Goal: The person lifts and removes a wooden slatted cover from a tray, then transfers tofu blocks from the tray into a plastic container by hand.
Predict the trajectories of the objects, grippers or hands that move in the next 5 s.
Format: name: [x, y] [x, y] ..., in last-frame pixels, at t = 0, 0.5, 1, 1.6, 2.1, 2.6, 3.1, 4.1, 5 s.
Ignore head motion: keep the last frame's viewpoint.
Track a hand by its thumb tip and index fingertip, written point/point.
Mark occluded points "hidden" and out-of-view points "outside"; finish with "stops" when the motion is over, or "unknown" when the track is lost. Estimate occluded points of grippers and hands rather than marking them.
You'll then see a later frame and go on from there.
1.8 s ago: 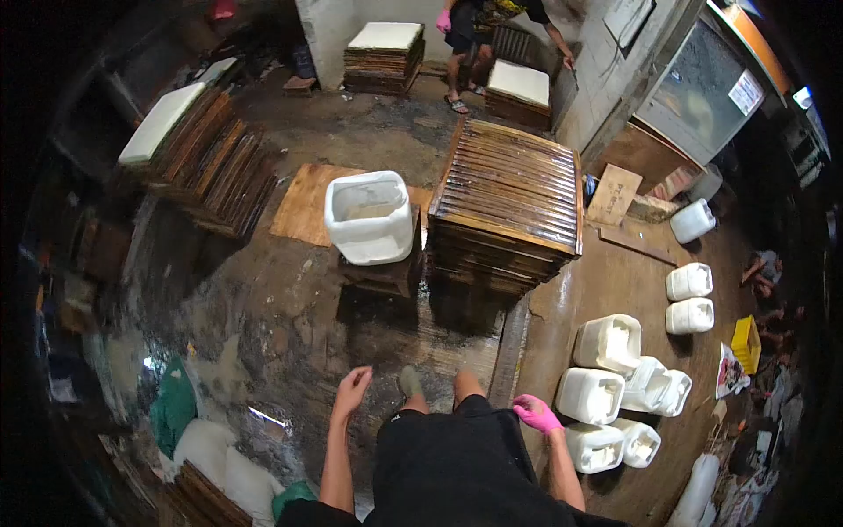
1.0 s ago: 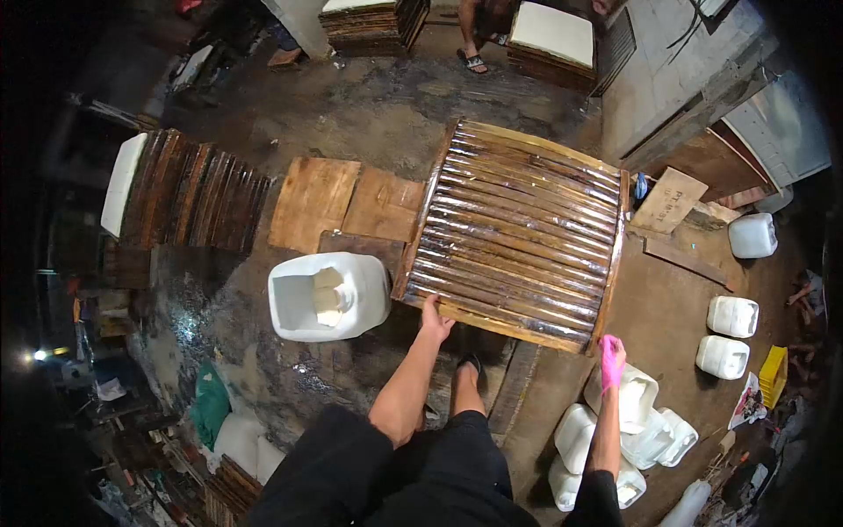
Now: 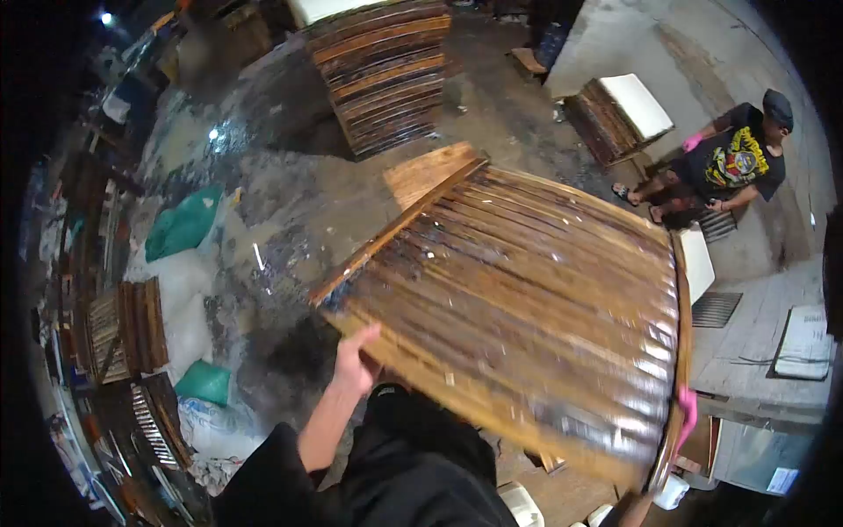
wooden slatted cover: [520, 310] [389, 246] [375, 255] [370, 224] [401, 261] hidden hidden [404, 280] [404, 280]
bunch of white tofu blocks: hidden hidden hidden hidden hidden [566, 441] [573, 446] [546, 360] hidden
left hand: [375, 328]/[380, 312] [281, 413]/[284, 418] [315, 326]/[299, 324] [345, 261]/[334, 243] [387, 306]/[377, 287] [384, 318]/[373, 305] [373, 403]/[367, 390] [525, 363]/[522, 353] [489, 300]/[484, 297]
right hand: [669, 374]/[661, 364] [374, 263]/[397, 268] [382, 300]/[384, 298] [471, 430]/[472, 433] [480, 466]/[479, 470] [554, 465]/[555, 464] [580, 455]/[578, 451] [559, 375]/[554, 344] [479, 306]/[477, 308]

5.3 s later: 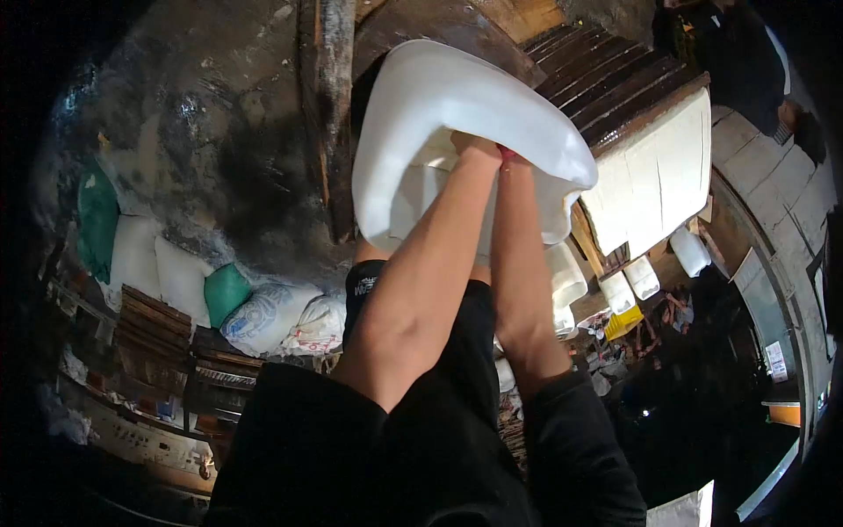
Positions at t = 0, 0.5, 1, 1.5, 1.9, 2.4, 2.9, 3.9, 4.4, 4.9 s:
bunch of white tofu blocks: [604, 231] [604, 231] [607, 236] [628, 279] [476, 216] hidden hidden hidden hidden hidden
bunch of white tofu blocks: [595, 209] [595, 209] [595, 209] [595, 209] [595, 209] [595, 209] [595, 209] [616, 234] [461, 185] hidden
left hand: [493, 95]/[482, 85] [464, 110]/[469, 100] [599, 249]/[625, 231] [635, 333]/[661, 287] [495, 251]/[503, 207] [329, 289]/[366, 246] [422, 304]/[398, 232] [612, 263]/[640, 228] [451, 193]/[472, 171] [271, 307]/[292, 260]
right hand: [494, 117]/[490, 114] [635, 291]/[625, 273] [636, 254]/[623, 239] [643, 305]/[635, 281] [523, 289]/[523, 220] [390, 105]/[404, 93] [481, 208]/[477, 188] [633, 252]/[634, 242] [446, 171]/[439, 150] [437, 114]/[445, 104]

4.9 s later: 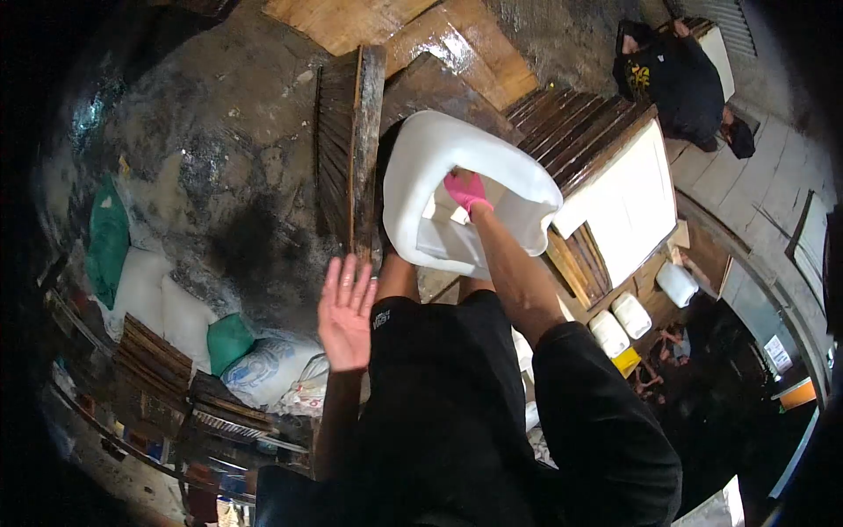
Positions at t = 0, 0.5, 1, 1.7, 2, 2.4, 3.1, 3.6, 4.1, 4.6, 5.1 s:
bunch of white tofu blocks: [611, 266] [611, 266] [611, 266] [626, 279] [642, 305] [511, 254] hidden hidden hidden hidden hidden
bunch of white tofu blocks: hidden hidden [606, 245] [606, 245] [606, 245] [606, 245] [606, 245] [606, 245] [606, 245] [603, 243] [638, 303]
left hand: [322, 291]/[339, 260] [336, 310]/[337, 294] [393, 364]/[383, 356] [412, 376]/[402, 367] [545, 352]/[537, 333] [512, 270]/[509, 236] [319, 295]/[335, 267] [335, 309]/[334, 297] [419, 348]/[404, 339] [445, 350]/[424, 338] [618, 307]/[596, 270]
right hand: [441, 167]/[446, 161] [493, 238]/[480, 231] [621, 280]/[624, 277] [640, 282]/[634, 266] [657, 308]/[649, 288] [543, 279]/[518, 247] [473, 175]/[483, 177] [559, 241]/[542, 231] [621, 258]/[623, 252] [622, 246]/[614, 232] [658, 329]/[633, 286]

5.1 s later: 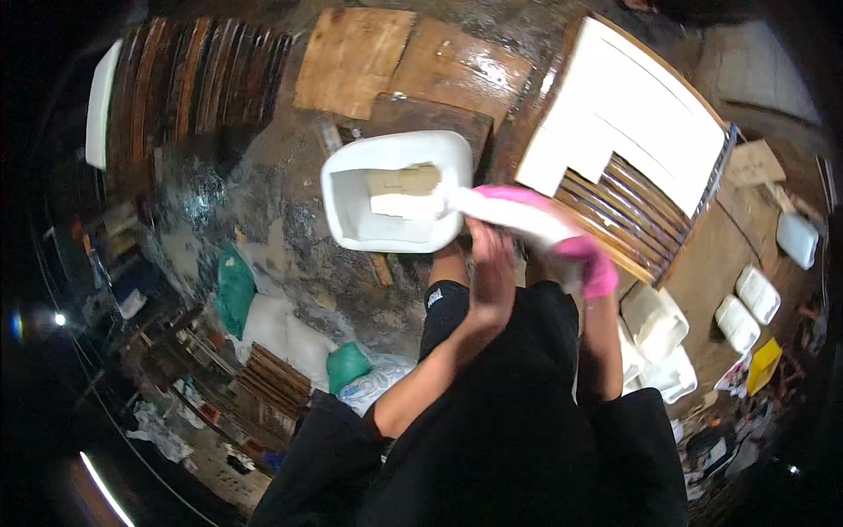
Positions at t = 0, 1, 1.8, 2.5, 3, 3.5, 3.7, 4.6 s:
bunch of white tofu blocks: [589, 163] [589, 163] [589, 163] [585, 159] [581, 193] [413, 172] hidden hidden
left hand: [472, 229]/[468, 201] [328, 256]/[334, 240] [313, 222]/[319, 214] [330, 217]/[325, 215] [325, 221]/[323, 216] [324, 219]/[320, 209] stops
right hand: [556, 245]/[506, 197] [427, 127]/[420, 122] [396, 173]/[406, 168] [602, 151]/[612, 150] [574, 195]/[575, 175] [413, 159]/[416, 154] [458, 147]/[461, 139] [447, 163]/[461, 144]

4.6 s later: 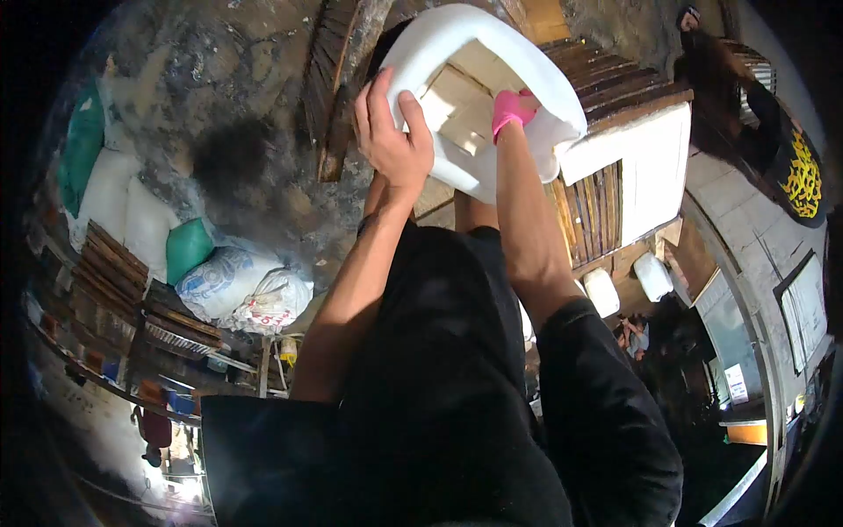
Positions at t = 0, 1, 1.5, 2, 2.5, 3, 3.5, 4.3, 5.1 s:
bunch of white tofu blocks: [580, 161] [583, 166] [588, 173] [584, 188] [577, 189] [610, 233] hidden hidden hidden
left hand: [408, 94]/[389, 69] [601, 179]/[609, 154] [601, 194]/[608, 171] [583, 220]/[593, 177] [578, 213]/[593, 183] [635, 264]/[625, 222] [462, 93]/[473, 79] [268, 211]/[276, 192] [361, 297]/[350, 280]
right hand: [503, 92]/[528, 86] [566, 191]/[606, 188] [589, 196]/[606, 200] [613, 213]/[622, 206] [612, 198]/[598, 187] [653, 275]/[642, 239] [435, 37]/[435, 31] [456, 43]/[453, 42] [625, 237]/[629, 236]

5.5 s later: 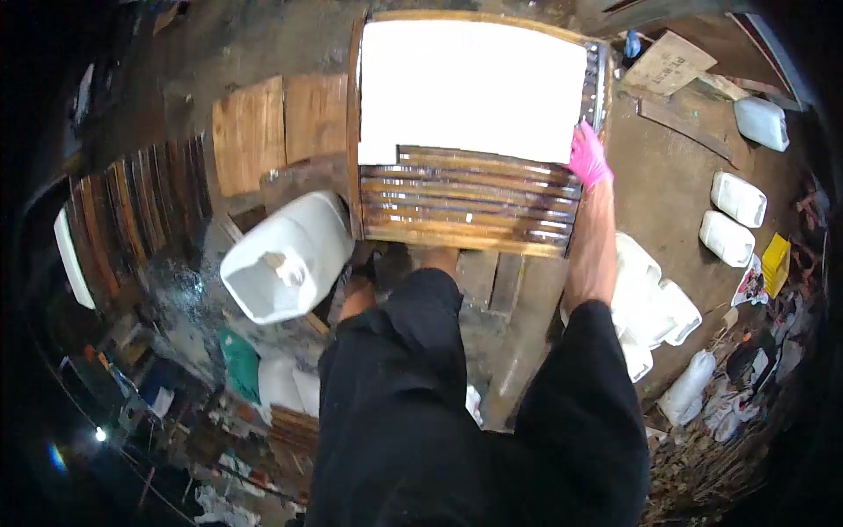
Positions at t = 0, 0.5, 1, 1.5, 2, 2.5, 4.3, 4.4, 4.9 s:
bunch of white tofu blocks: [553, 144] [549, 181] [260, 290] [300, 265] hidden hidden hidden hidden hidden
bunch of white tofu blocks: [494, 136] [494, 136] [494, 136] [494, 136] [494, 136] [494, 136] [234, 295] [251, 295] [341, 243]
left hand: [326, 406]/[329, 400] [334, 410]/[338, 403] [323, 386]/[328, 378] [321, 394]/[327, 387] [309, 388]/[318, 381] [314, 378]/[320, 370] [243, 328]/[251, 311] [253, 307]/[261, 290] [230, 318]/[243, 298]
right hand: [582, 123]/[561, 124] [572, 174]/[544, 149] [248, 272]/[251, 273] [280, 253]/[293, 252] [289, 247]/[299, 241] [248, 282]/[251, 282] [216, 304]/[227, 290] [222, 313]/[230, 302] [312, 225]/[327, 218]

